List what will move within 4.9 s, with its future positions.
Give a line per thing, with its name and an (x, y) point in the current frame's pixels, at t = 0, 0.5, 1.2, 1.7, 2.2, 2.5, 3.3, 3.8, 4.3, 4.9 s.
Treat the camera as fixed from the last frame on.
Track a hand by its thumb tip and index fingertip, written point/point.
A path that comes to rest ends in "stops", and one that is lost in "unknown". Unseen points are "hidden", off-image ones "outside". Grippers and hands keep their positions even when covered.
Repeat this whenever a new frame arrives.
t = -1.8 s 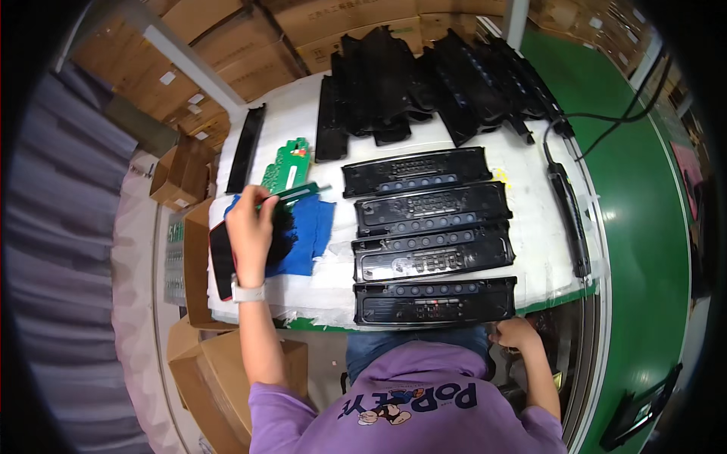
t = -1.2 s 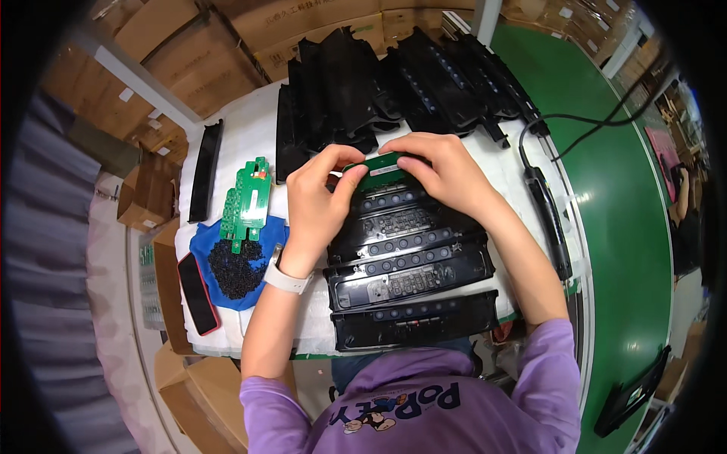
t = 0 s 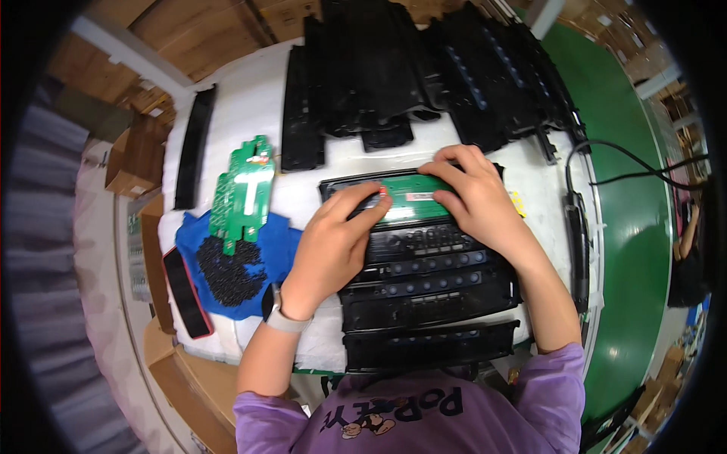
green circuit board: (251, 191) (249, 177) (439, 347) (438, 229) (434, 254) (438, 255) stops
green circuit board: hidden hidden (255, 192) (255, 192) (255, 192) (255, 192) (252, 178) (382, 234) (436, 342) (439, 333)
left hand: (366, 229)/(390, 203) (267, 200)/(247, 182) (428, 330)/(446, 332) (378, 237)/(386, 201) (390, 252)/(391, 240) (396, 259)/(399, 240) (265, 194)/(242, 189) (353, 221)/(349, 199) (424, 327)/(432, 317) (379, 254)/(377, 250)
right hand: (444, 193)/(433, 170) (442, 192)/(435, 169) (432, 320)/(391, 274) (463, 228)/(454, 208) (456, 243)/(444, 225) (459, 248)/(447, 225) (498, 202)/(502, 166) (463, 255)/(467, 232) (456, 364)/(444, 356) (464, 354)/(455, 342)

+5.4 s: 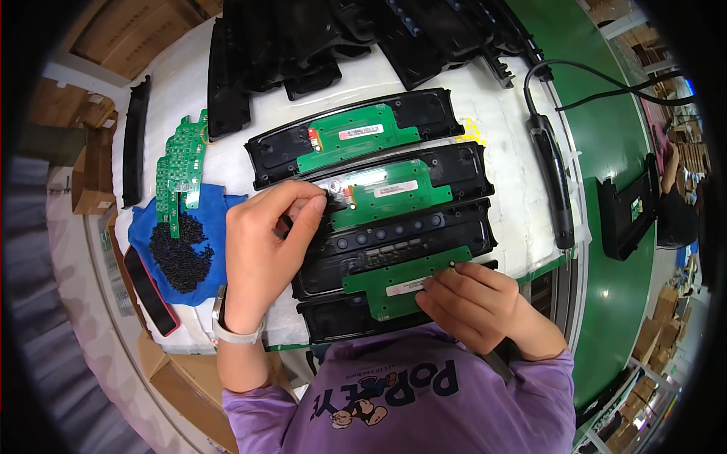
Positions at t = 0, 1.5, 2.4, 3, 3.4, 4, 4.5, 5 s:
green circuit board: (407, 283) (387, 243) stops
green circuit board: (193, 157) (193, 157) (189, 156) (377, 274) (405, 310) (396, 292) (399, 299) (399, 299)
left hand: (317, 201)/(315, 197) (328, 203)/(324, 200) (193, 170)/(169, 169) (329, 308)/(325, 310) (390, 349)/(391, 342) (374, 327)/(381, 312) (184, 258)/(174, 261) (157, 247)/(156, 242)
right hand: (442, 308)/(430, 293) (413, 272)/(409, 253) (423, 276)/(420, 254) (458, 332)/(456, 331) (438, 334)/(431, 326) (427, 319)/(430, 296) (449, 303)/(456, 291) (551, 195)/(564, 181)

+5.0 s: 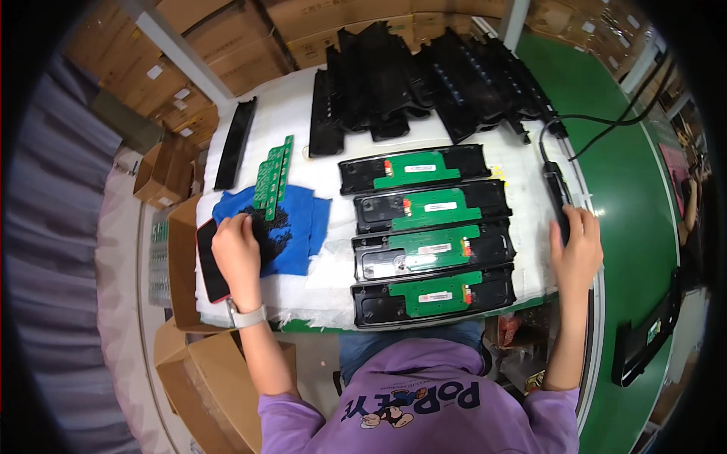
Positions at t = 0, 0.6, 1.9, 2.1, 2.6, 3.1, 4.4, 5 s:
black corded electric screwdriver: (561, 208) (596, 206) (470, 86) (477, 89) (470, 88) (451, 83) (473, 89) (466, 89)
left hand: (245, 219)/(244, 216) (335, 186)/(347, 183) (385, 197)/(387, 191) (392, 196)/(393, 190) (398, 208)/(396, 201) (353, 168)/(366, 178) (376, 185)/(386, 177) (386, 191)/(386, 180)
right hand: (561, 222)/(570, 209) (598, 194)/(589, 182) (457, 52)/(426, 50) (479, 52)/(438, 46) (466, 45)/(440, 46) (409, 87)/(409, 72) (485, 49)/(453, 43) (469, 49)/(429, 50)

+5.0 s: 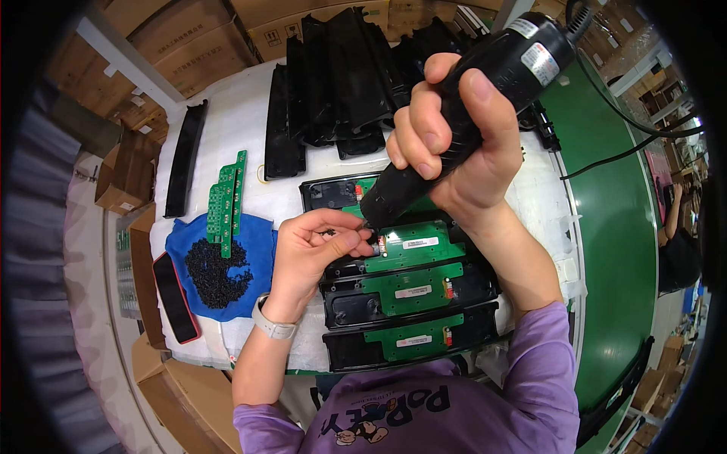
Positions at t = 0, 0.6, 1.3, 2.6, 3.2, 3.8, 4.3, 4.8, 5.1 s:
black corded electric screwdriver: (468, 117) (425, 120) (402, 132) (462, 122) (410, 183) (494, 127) (494, 130) (466, 110) (412, 105)
left hand: (354, 233)/(354, 217) (303, 198)/(316, 191) (324, 210)/(331, 205) (339, 218)/(347, 223) (298, 196)/(311, 188) (326, 208)/(339, 212) (348, 228)/(352, 216) (341, 216)/(345, 213) (298, 199)/(312, 190)
right hand: (489, 70)/(428, 63) (370, 152)/(374, 126) (347, 177)/(358, 148) (456, 83)/(421, 84) (351, 221)/(362, 191) (445, 164)/(417, 127) (520, 96)/(463, 84) (455, 72)/(425, 73) (358, 123)/(362, 111)

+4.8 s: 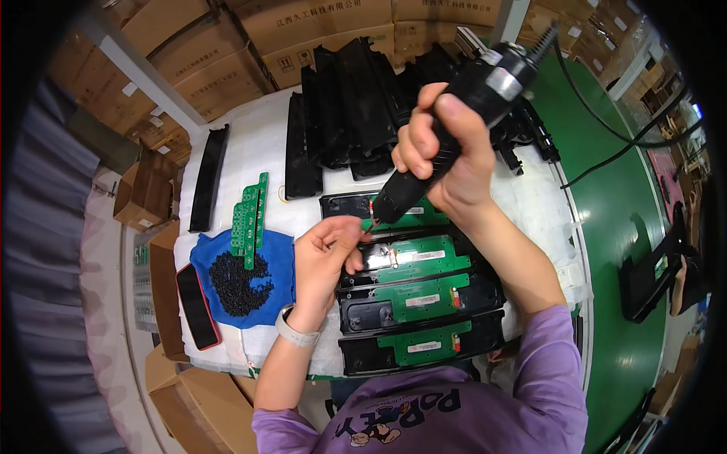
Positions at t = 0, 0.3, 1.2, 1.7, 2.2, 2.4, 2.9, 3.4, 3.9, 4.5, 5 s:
black corded electric screwdriver: (457, 131) (412, 129) (425, 125) (428, 131) (431, 137) (393, 148) (363, 178) (348, 189) (462, 150) (480, 158) (489, 121)
left hand: (356, 230)/(359, 227) (316, 215)/(329, 207) (346, 222)/(348, 222) (355, 229)/(360, 234) (340, 216)/(350, 220) (307, 207)/(321, 200) (304, 206)/(316, 208) (322, 206)/(330, 208) (345, 220)/(349, 210) (376, 247)/(376, 234) (330, 214)/(347, 207)
right hand: (445, 99)/(420, 102) (368, 147)/(371, 136) (384, 136)/(384, 126) unknown

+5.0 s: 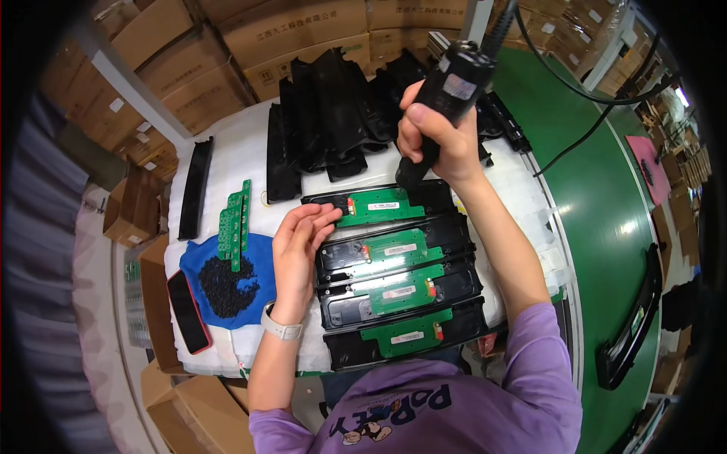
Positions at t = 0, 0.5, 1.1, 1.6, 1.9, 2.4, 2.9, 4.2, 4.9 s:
black corded electric screwdriver: (443, 113) (426, 117) (400, 123) (458, 137) (445, 142) (442, 146) (447, 152) (412, 140) (416, 144)
left hand: (308, 214)/(324, 207) (303, 213)/(318, 213) (338, 228)/(337, 227) (348, 233)/(349, 225) (351, 238)/(351, 228) (344, 235)/(351, 231) (346, 233)/(352, 232) (318, 223)/(327, 219) (335, 223)/(340, 224)
right hand: (414, 107)/(407, 105) (393, 123)/(393, 117) (365, 144)/(379, 145) (465, 114)/(418, 112) (452, 113)/(410, 113) (447, 110)/(413, 113) (448, 124)/(413, 122) (374, 164)/(378, 147) (378, 163)/(380, 151)

